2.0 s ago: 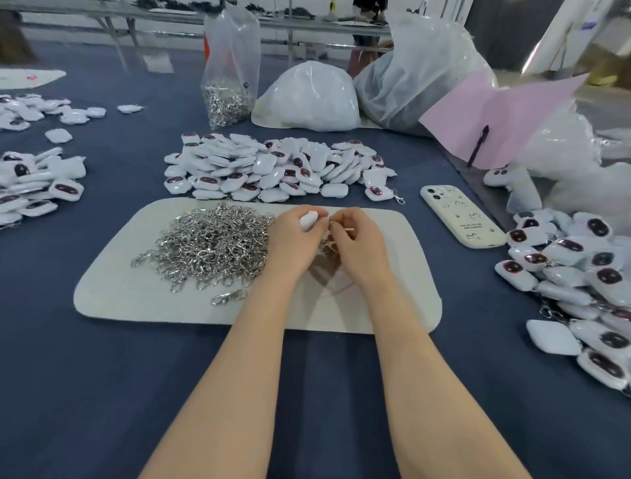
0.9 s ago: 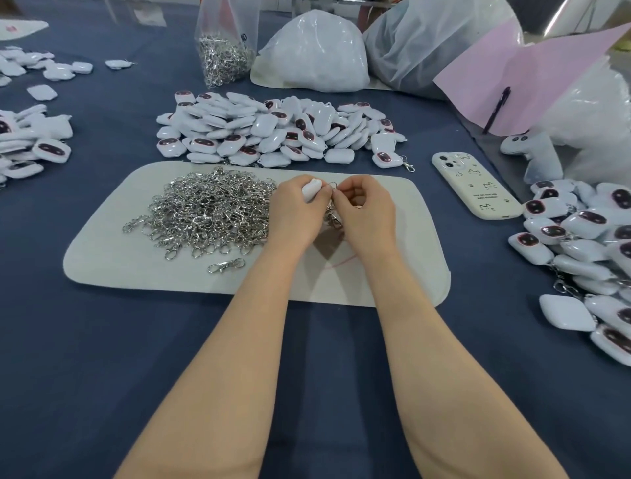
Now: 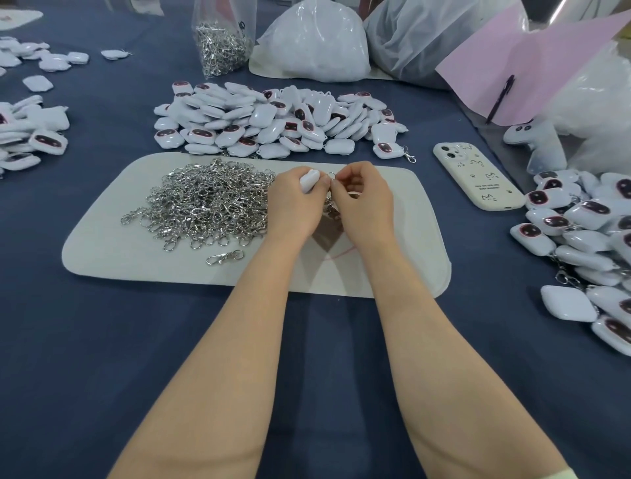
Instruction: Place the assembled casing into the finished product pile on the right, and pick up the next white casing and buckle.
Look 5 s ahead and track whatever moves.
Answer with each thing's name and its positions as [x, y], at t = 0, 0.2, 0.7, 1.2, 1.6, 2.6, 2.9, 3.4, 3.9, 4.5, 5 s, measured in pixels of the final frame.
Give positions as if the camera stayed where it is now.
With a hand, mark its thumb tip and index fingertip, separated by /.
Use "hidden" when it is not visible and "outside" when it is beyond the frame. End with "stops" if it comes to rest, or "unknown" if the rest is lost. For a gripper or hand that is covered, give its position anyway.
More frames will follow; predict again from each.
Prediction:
white casing with dark red window: [310, 181] [310, 182] [312, 183] [312, 185] [315, 181] [317, 183] [312, 183] [308, 177] [303, 172] [299, 172] [308, 179]
left hand: [324, 174]/[326, 182] [323, 176]/[327, 183] [323, 177]/[325, 184] [322, 178]/[322, 188] [326, 178]/[327, 187] [331, 181]/[337, 180] [326, 177]/[328, 180] [318, 171]/[317, 177] [319, 169]/[320, 165] [318, 170]/[320, 165] [319, 171]/[321, 176]
right hand: [334, 181]/[338, 177] [334, 181]/[338, 178] [334, 182]/[337, 177] [334, 184]/[336, 180] [339, 181]/[338, 177] [346, 175]/[349, 169] [341, 177]/[336, 171] [333, 180]/[326, 171] [334, 180]/[330, 170] [335, 176]/[333, 175] [334, 175]/[328, 174]

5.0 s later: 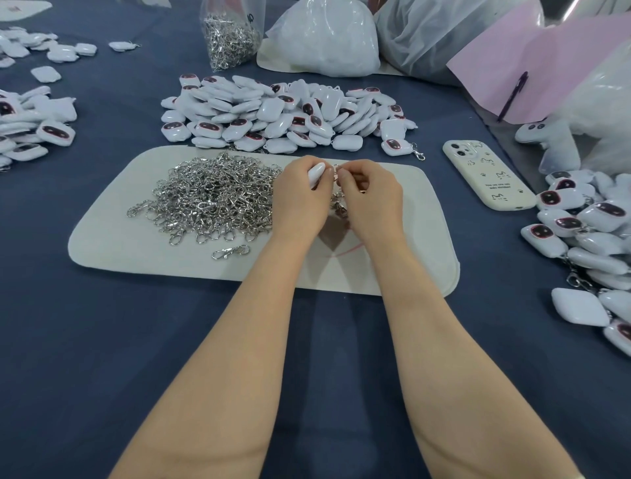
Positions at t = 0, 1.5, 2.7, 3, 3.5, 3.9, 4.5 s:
white casing with dark red window: [315, 175] [320, 172] [328, 179] stops
silver metal buckle with ring: [336, 183] [343, 187] [344, 192] stops
left hand: [327, 167]/[329, 172] [336, 175]/[318, 165] stops
right hand: [342, 170]/[336, 170] [355, 177]/[352, 173] stops

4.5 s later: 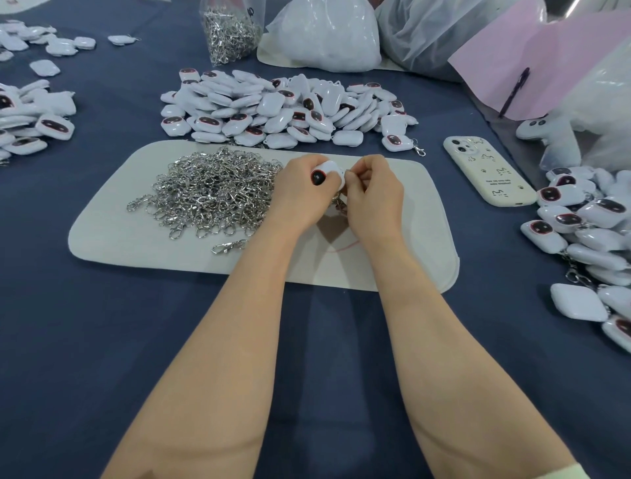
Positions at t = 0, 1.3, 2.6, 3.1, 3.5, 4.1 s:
left hand: [339, 171]/[341, 167] [330, 173]/[334, 169] [334, 182]/[338, 182] [325, 179]/[332, 174] stops
right hand: [354, 174]/[351, 170] [350, 176]/[348, 171] [349, 177]/[345, 174] [347, 178]/[341, 174] stops

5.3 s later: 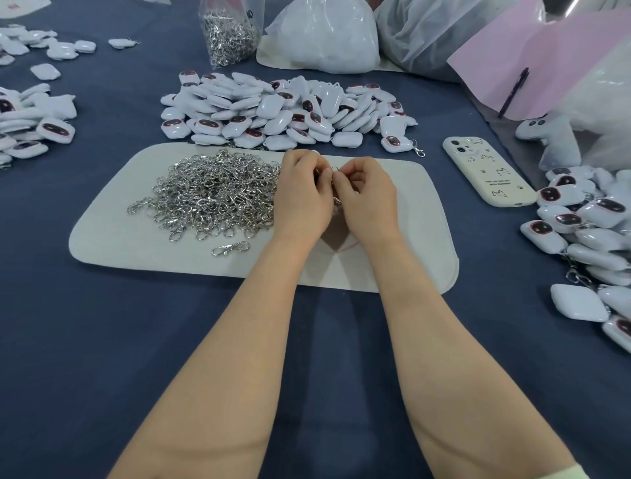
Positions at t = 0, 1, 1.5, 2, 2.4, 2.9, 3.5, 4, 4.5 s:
white casing with dark red window: hidden [317, 171] [319, 175] [318, 171] [326, 171] [329, 170] [331, 167] [318, 160] [321, 163]
left hand: [323, 167]/[325, 169] [326, 167]/[323, 144] [325, 176]/[327, 160] [324, 172]/[326, 156] [327, 165]/[333, 158] [331, 163]/[332, 164] [331, 162]/[329, 166] [322, 158]/[316, 143] [315, 160]/[314, 167]
right hand: [337, 173]/[340, 172] [352, 172]/[351, 172] [347, 179]/[343, 176] [344, 183]/[339, 174] [341, 167]/[336, 152] [349, 155]/[349, 153] [354, 156]/[351, 155] [348, 169]/[342, 174] [336, 165]/[333, 162]

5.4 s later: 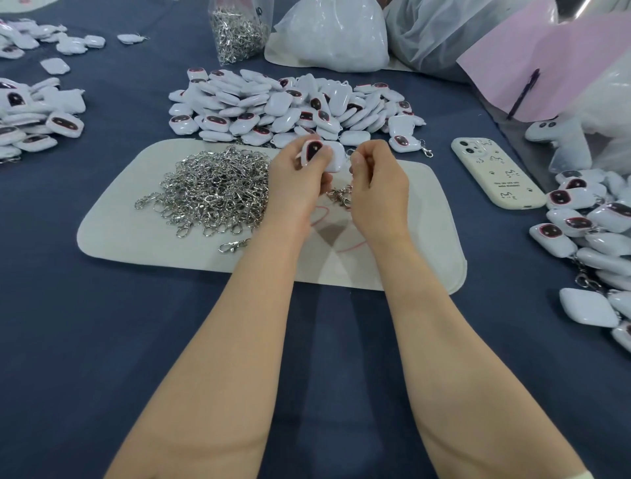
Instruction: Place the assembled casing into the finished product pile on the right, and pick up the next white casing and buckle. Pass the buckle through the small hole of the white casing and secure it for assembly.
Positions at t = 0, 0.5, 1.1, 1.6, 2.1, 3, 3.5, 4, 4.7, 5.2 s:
white casing with dark red window: [322, 155] [325, 157] [336, 165] [325, 156] [482, 154] [590, 214] outside stops
silver metal buckle with ring: [351, 165] [342, 173] [352, 167] [347, 180] [496, 204] [608, 250] outside hidden hidden hidden
white casing with dark red window: [354, 137] [354, 137] [354, 137] [354, 137] [354, 137] [354, 137] [353, 138] [353, 138] [357, 114] [325, 144]
left hand: [326, 151]/[324, 139] [325, 151]/[324, 148] [331, 159]/[330, 161] [329, 154]/[327, 134] [478, 143]/[457, 137] [604, 196]/[616, 188] [371, 139]/[377, 131] [339, 124]/[341, 123] [358, 115]/[362, 122] [325, 149]/[331, 147]
right hand: [359, 157]/[352, 160] [349, 158]/[348, 159] [362, 153]/[355, 156] [355, 167]/[348, 169] [498, 156]/[501, 153] outside [403, 148]/[399, 139] [362, 143]/[363, 133] [347, 123]/[360, 108] [336, 198]/[338, 190]

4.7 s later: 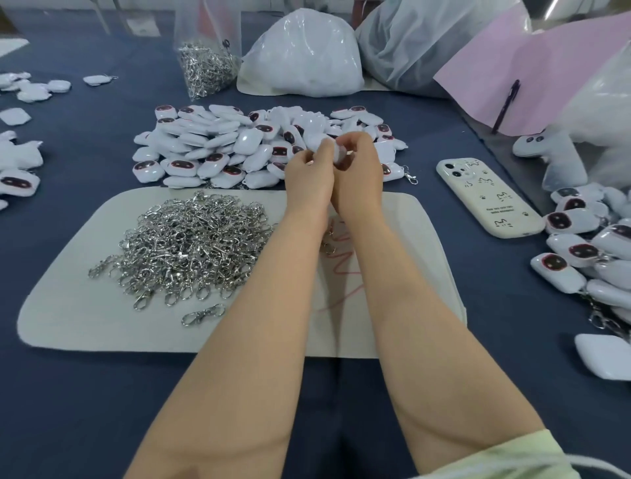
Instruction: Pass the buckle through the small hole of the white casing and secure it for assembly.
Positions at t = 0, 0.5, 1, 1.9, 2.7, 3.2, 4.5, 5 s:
white casing with dark red window: [330, 150] [296, 189] [298, 198] [307, 199] [294, 197] [307, 203] [297, 200] [300, 201]
silver metal buckle with ring: [328, 240] [321, 240] [331, 227] [334, 204] [320, 219] stops
left hand: [332, 151]/[337, 159] [298, 192]/[304, 191] [297, 200]/[300, 191] [334, 206]/[322, 196] [314, 199]/[300, 191] [317, 204]/[313, 191] [315, 200]/[305, 189] [314, 198]/[305, 189]
right hand: [321, 159]/[334, 142] [316, 241]/[318, 230] [331, 225]/[325, 210] [353, 192]/[356, 186] [324, 203]/[321, 199] [337, 202]/[325, 196] [326, 204]/[327, 200] [326, 207]/[326, 200]

